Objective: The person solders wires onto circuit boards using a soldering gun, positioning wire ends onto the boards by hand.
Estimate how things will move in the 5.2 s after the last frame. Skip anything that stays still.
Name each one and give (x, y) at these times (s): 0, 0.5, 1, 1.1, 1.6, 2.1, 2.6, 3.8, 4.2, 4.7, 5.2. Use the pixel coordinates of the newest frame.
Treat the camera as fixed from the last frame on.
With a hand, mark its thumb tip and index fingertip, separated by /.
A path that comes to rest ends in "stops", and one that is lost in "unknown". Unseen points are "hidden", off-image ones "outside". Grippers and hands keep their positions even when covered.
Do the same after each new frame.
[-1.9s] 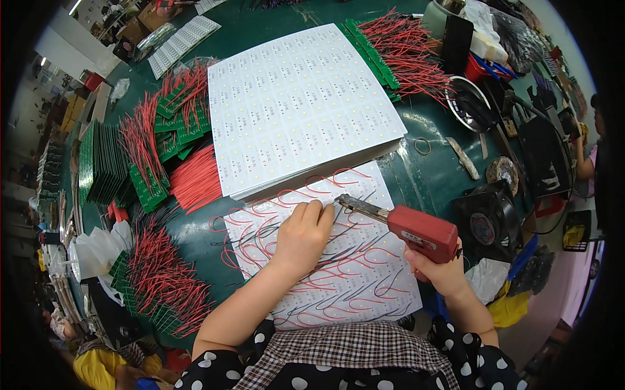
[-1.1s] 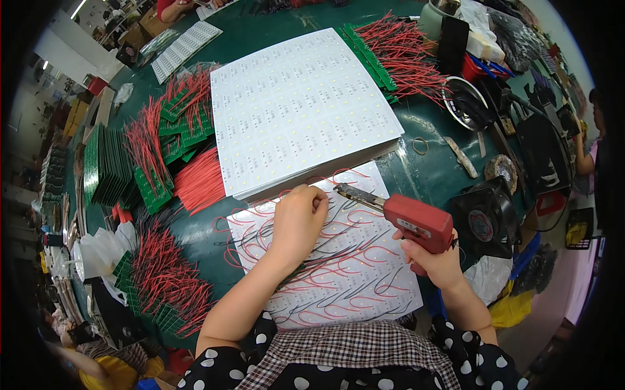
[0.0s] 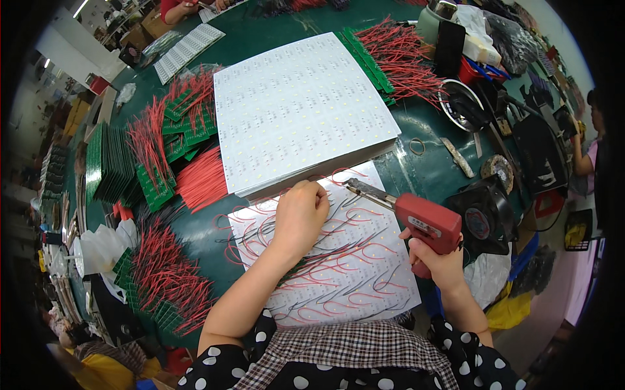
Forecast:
red soldering gun: (427, 220) (453, 233) (470, 251) (472, 252) (468, 251) (467, 243) (475, 244) (472, 267) (471, 266) (474, 268) (414, 230)
green circuit board with wires: hidden (287, 264) (274, 248) (264, 224) (250, 222) (240, 227) stops
green circuit board with wires: hidden hidden hidden hidden (129, 297) (129, 297) (139, 286) (284, 274) (285, 276) (293, 268) (286, 273)
left hand: (323, 200)/(320, 196) (286, 280)/(280, 254) (272, 259)/(268, 234) (262, 239)/(257, 212) (257, 243)/(250, 218) (215, 254)/(199, 236) (148, 292)/(134, 285) (265, 290)/(270, 282) (269, 288)/(270, 283) (274, 281)/(273, 275) (269, 275)/(275, 270)
right hand: (411, 245)/(411, 225) (435, 253)/(438, 230) (451, 268)/(458, 242) (452, 270)/(460, 243) (452, 268)/(461, 242) (452, 261)/(461, 235) (462, 262)/(468, 238) (456, 284)/(466, 251) (454, 284)/(464, 250) (458, 285)/(467, 251) (425, 247)/(395, 225)

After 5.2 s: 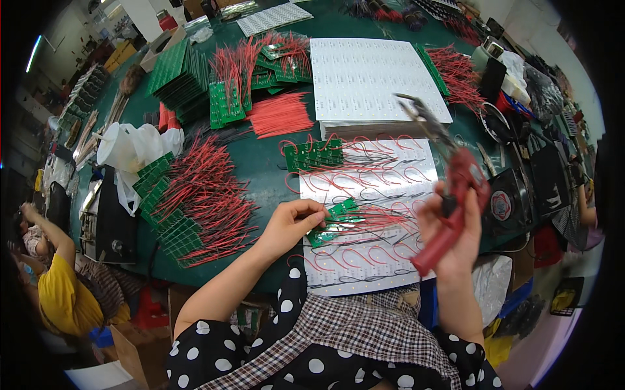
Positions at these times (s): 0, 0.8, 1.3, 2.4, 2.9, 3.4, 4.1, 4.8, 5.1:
red soldering gun: (465, 180) (393, 180) (370, 173) (393, 228) (391, 232) (392, 234) (398, 229) (387, 226) (385, 227)
green circuit board with wires: (333, 221) (326, 228) (320, 233) stops
left hand: (321, 215)/(325, 214) (301, 195)/(302, 196) (303, 219)/(306, 213) (299, 209)/(296, 206) (299, 210)/(296, 207) (299, 210)/(296, 207) (296, 197)/(295, 197) (300, 202)/(297, 199) (299, 204)/(297, 200)
right hand: (473, 194)/(449, 178) (394, 191)/(375, 181) (373, 179)/(351, 170) (377, 251)/(379, 247) (375, 254)/(378, 249) (373, 260)/(374, 241) (381, 252)/(380, 237) (371, 247)/(372, 243) (369, 247)/(372, 245)

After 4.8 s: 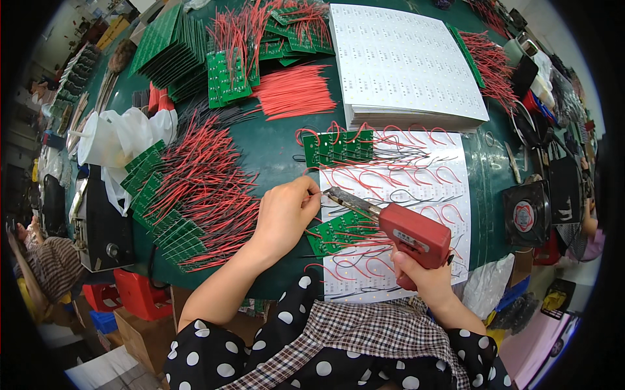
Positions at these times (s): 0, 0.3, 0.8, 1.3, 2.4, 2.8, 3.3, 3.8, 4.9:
red soldering gun: (414, 233) (413, 235) (414, 234) (446, 233) (436, 186) (442, 200) (445, 230) (439, 234) (438, 241)
left hand: (316, 198)/(312, 193) (314, 199)/(312, 194) (314, 199)/(312, 194) (327, 219)/(327, 214) (338, 231)/(340, 229) (337, 199)/(338, 191) (342, 198)/(338, 195) (341, 196)/(337, 194) (340, 201)/(334, 198)
right hand: (397, 257)/(396, 250) (394, 257)/(397, 252) (397, 259)/(397, 254) (422, 258)/(423, 239) (439, 199)/(413, 178) (440, 215)/(416, 197) (429, 251)/(430, 228) (420, 258)/(424, 247) (421, 264)/(421, 254)

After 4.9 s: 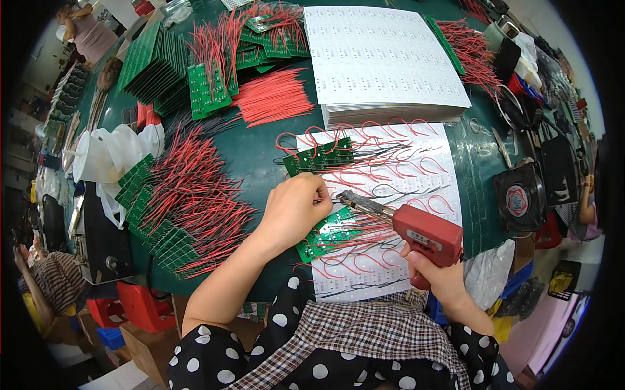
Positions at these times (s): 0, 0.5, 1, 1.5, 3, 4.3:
red soldering gun: (427, 233) (425, 240) (446, 235) (463, 231) (535, 176) (564, 185)
green circuit board with wires: (328, 234) (328, 234) (328, 234) (343, 217) (330, 219) (352, 235)
black handheld device: (514, 109) (514, 109) (514, 109) (514, 109) (514, 109) (558, 79)
left hand: (325, 201)/(319, 198) (328, 200)/(320, 198) (325, 198)/(319, 196) (332, 241)/(335, 237) (338, 234)/(338, 227) (339, 234)/(343, 221)
right hand: (410, 258)/(410, 247) (403, 267)/(407, 250) (424, 261)/(426, 242) (448, 255)/(448, 230) (545, 174)/(539, 174) (566, 110)/(566, 98)

